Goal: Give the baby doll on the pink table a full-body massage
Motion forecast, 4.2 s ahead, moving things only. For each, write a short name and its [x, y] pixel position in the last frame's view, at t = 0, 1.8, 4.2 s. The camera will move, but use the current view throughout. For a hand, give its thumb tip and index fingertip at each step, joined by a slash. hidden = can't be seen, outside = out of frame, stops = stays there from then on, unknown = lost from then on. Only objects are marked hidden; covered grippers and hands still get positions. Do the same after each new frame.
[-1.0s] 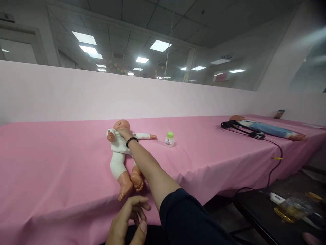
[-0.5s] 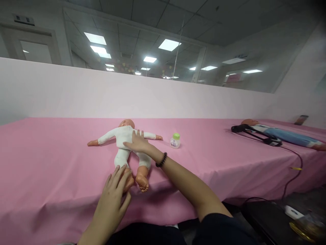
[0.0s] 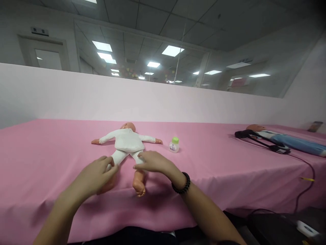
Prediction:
left hand: [117, 162]/[114, 170] [129, 137]/[129, 138] [129, 149]/[127, 147]
right hand: [133, 164]/[139, 161] [131, 138]/[129, 138] [132, 150]/[130, 148]

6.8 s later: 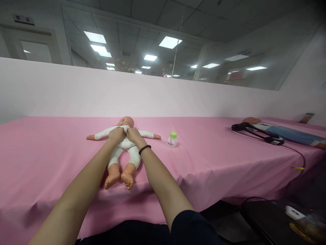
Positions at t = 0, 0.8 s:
left hand: [125, 132]/[124, 133] [122, 130]/[124, 126]
right hand: [127, 133]/[127, 134] [130, 130]/[129, 126]

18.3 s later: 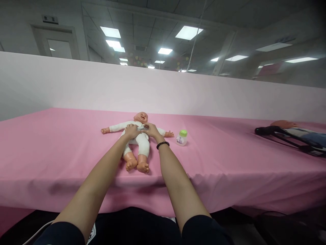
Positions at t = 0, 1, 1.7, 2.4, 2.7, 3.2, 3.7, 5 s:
right hand: [142, 131]/[142, 127] [145, 131]/[144, 127] [148, 127]/[148, 121] [147, 128]/[145, 124] [143, 128]/[144, 125] [144, 128]/[145, 124] [146, 126]/[144, 126] [147, 128]/[143, 128]

